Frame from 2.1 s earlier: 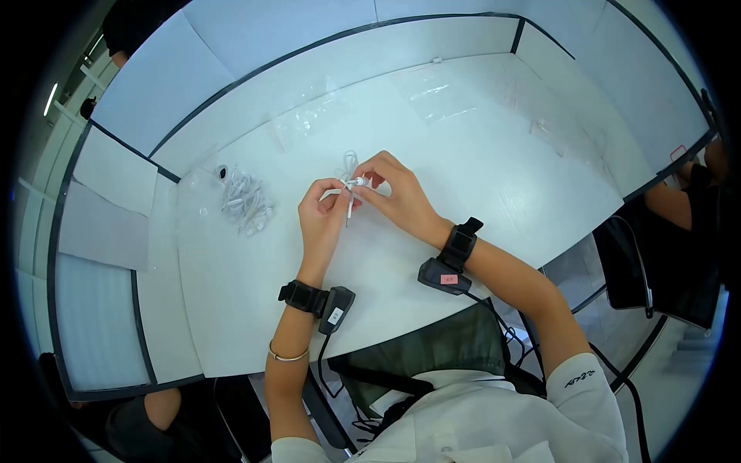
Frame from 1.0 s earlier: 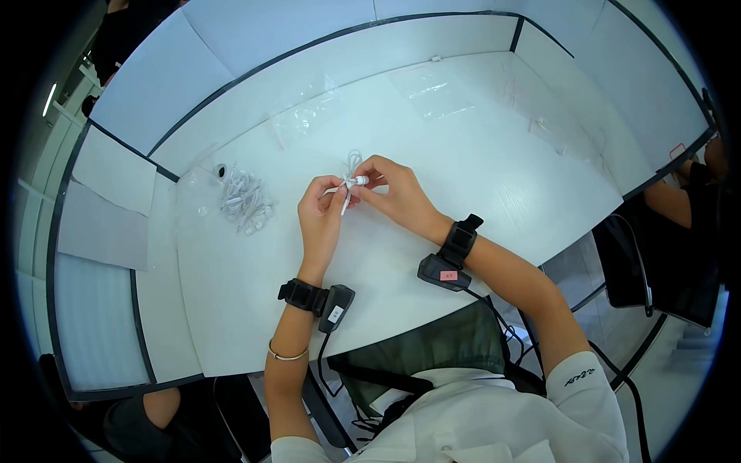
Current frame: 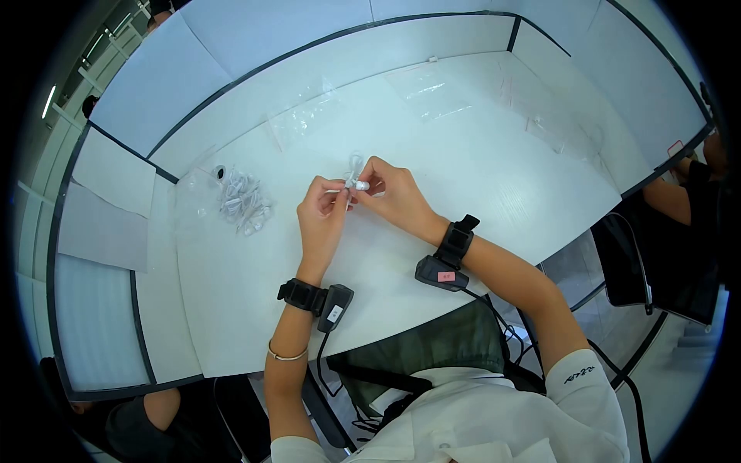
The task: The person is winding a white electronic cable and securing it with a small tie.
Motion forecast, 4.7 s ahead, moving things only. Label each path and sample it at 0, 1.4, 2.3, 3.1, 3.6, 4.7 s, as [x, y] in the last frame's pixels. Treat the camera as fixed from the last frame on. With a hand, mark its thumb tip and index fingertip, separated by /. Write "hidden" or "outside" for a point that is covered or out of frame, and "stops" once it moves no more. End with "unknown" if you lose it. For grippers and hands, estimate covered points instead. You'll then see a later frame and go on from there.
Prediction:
right hand: [356, 191]/[366, 186] [358, 190]/[356, 176] [361, 186]/[354, 173] [359, 186]/[356, 173] [356, 192]/[361, 181] [357, 188]/[359, 182]

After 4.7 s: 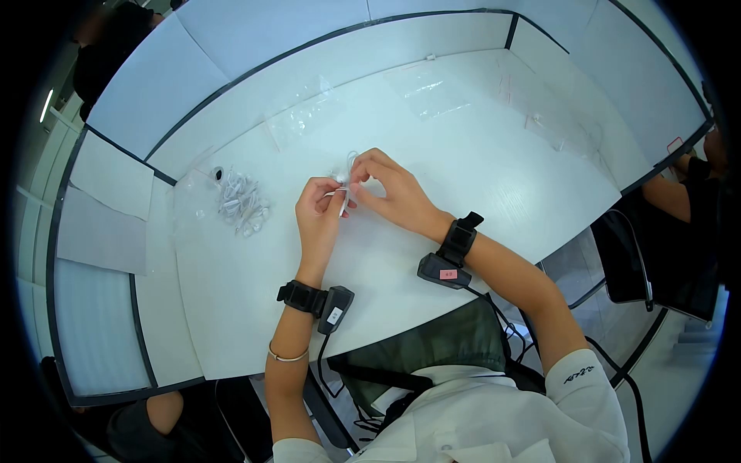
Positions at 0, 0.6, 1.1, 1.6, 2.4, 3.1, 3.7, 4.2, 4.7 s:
white coiled cable: [346, 184] [345, 181] [341, 179] [349, 183] [372, 203] [371, 197] [357, 191] stops
small white twist tie: hidden [344, 182] [335, 198] [341, 189] [356, 193] [370, 197] [355, 192] [352, 192] hidden
left hand: [343, 189]/[340, 186] [341, 185]/[338, 180] [336, 186]/[336, 173] [346, 188]/[345, 178] [370, 202]/[374, 194] [360, 201]/[365, 183] [345, 196]/[352, 188] [336, 185]/[353, 188] [355, 196]/[351, 185]
right hand: [357, 189]/[359, 182] [353, 191]/[357, 180] [346, 202]/[354, 201] [356, 181]/[357, 188] [366, 162]/[375, 164] [389, 141]/[384, 140] [363, 198]/[362, 186] [363, 196]/[364, 187] [360, 191]/[362, 183]

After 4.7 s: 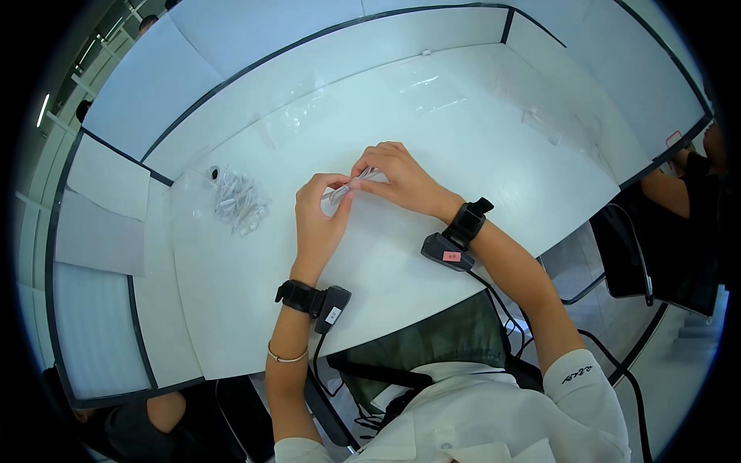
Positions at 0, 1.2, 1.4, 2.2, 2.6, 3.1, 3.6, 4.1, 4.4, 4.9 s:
white coiled cable: [352, 185] [348, 189] [347, 188] [331, 184] [336, 189] [330, 186] [325, 186] [329, 189] [328, 184] [336, 180]
small white twist tie: hidden hidden hidden [340, 188] [340, 192] [340, 197] [342, 193] [350, 183] [354, 178] [360, 169]
left hand: [352, 192]/[348, 182] [349, 193]/[339, 189] [349, 191]/[338, 186] [329, 179]/[331, 183] [330, 183]/[335, 187] [326, 181]/[334, 181] [320, 179]/[328, 181] [322, 180]/[329, 184] [326, 180]/[329, 173] [342, 186]/[336, 171]
right hand: [357, 188]/[359, 180] [350, 191]/[354, 186] [351, 184]/[350, 179] [350, 195]/[357, 200] [348, 207]/[357, 207] [346, 215]/[356, 215] [352, 192]/[356, 190] [364, 168]/[363, 174] [364, 169]/[366, 171] [368, 167]/[371, 167]

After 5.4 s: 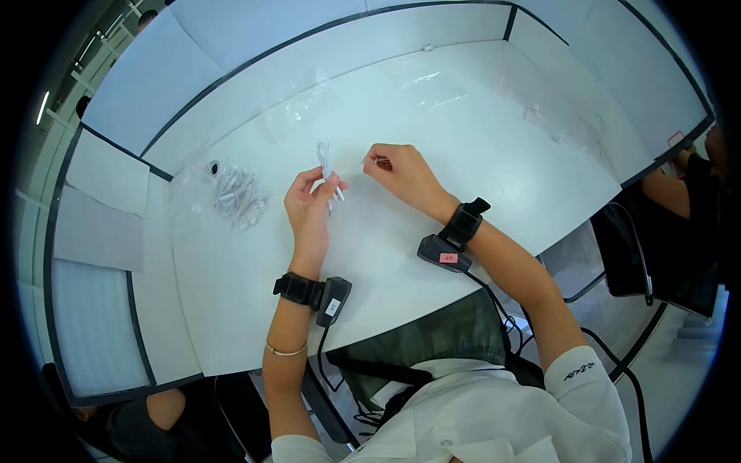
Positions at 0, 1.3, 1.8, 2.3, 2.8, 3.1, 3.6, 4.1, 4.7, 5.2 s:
white coiled cable: [328, 174] [344, 173] [348, 170] [347, 164] [346, 163] [345, 163] [347, 160] stops
left hand: [333, 177]/[330, 169] [340, 175]/[345, 169] [345, 179]/[346, 164] [346, 175]/[340, 153] [342, 177]/[340, 175] [343, 177]/[340, 181] [345, 176]/[341, 179] [320, 166]/[320, 156] outside outside
right hand: [369, 164]/[373, 168] [354, 180]/[357, 172] [358, 178]/[359, 178] [354, 168]/[349, 172] [351, 165]/[346, 171] [353, 162]/[344, 171] [354, 155]/[344, 167] [363, 148]/[349, 162] [365, 149]/[350, 164] [362, 154]/[349, 168]

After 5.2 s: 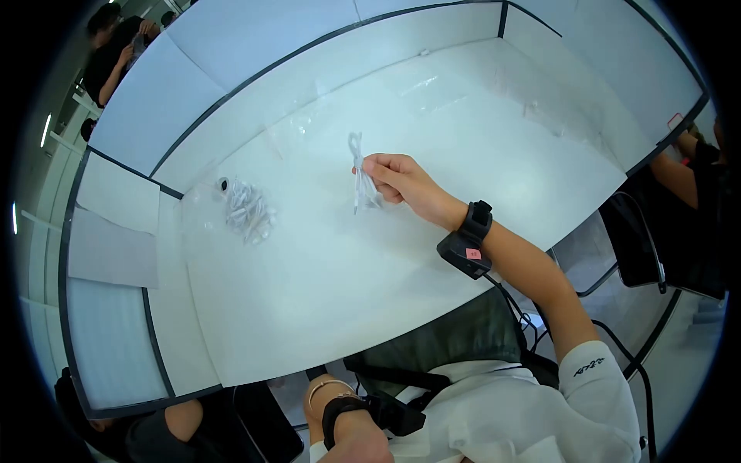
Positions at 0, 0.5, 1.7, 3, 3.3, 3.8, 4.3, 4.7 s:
white coiled cable: [358, 170] [356, 172] [352, 182] [340, 195] [346, 194] [347, 196] [347, 197] [343, 202]
left hand: outside outside [352, 190]/[363, 195] [315, 184]/[334, 225] [325, 183]/[342, 227] [332, 185]/[338, 227] [338, 183]/[353, 208] [333, 182]/[347, 201]
right hand: [368, 164]/[356, 179] [366, 167]/[356, 181] [359, 185]/[354, 190] [356, 198]/[361, 200] [358, 198]/[359, 191] [358, 199]/[357, 197] stops

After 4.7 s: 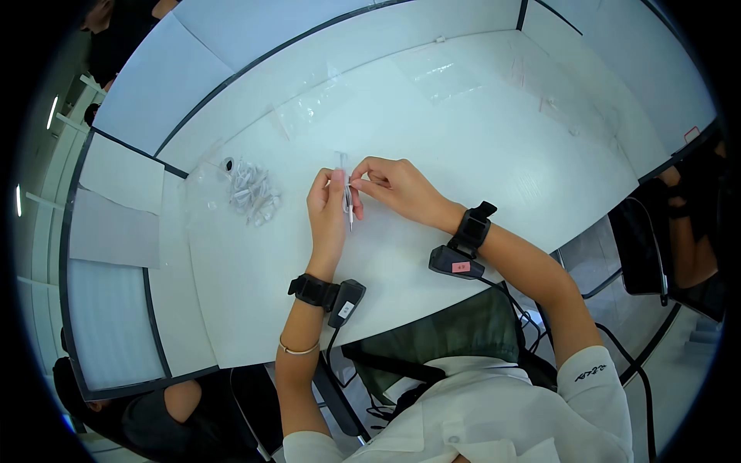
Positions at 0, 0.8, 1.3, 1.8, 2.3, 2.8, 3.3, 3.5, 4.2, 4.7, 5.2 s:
white coiled cable: [346, 188] [345, 183] [350, 178] [351, 178] [355, 174] [352, 171] [357, 167] [358, 169] [356, 174] stops
left hand: [336, 168]/[350, 187] [335, 172]/[353, 181] [343, 174]/[363, 161] [344, 169]/[365, 155] [357, 179]/[360, 168] [346, 179]/[348, 164] [357, 180]/[354, 167] [359, 180]/[355, 165] [355, 181]/[354, 171] [347, 177]/[347, 167] [346, 177]/[348, 172]

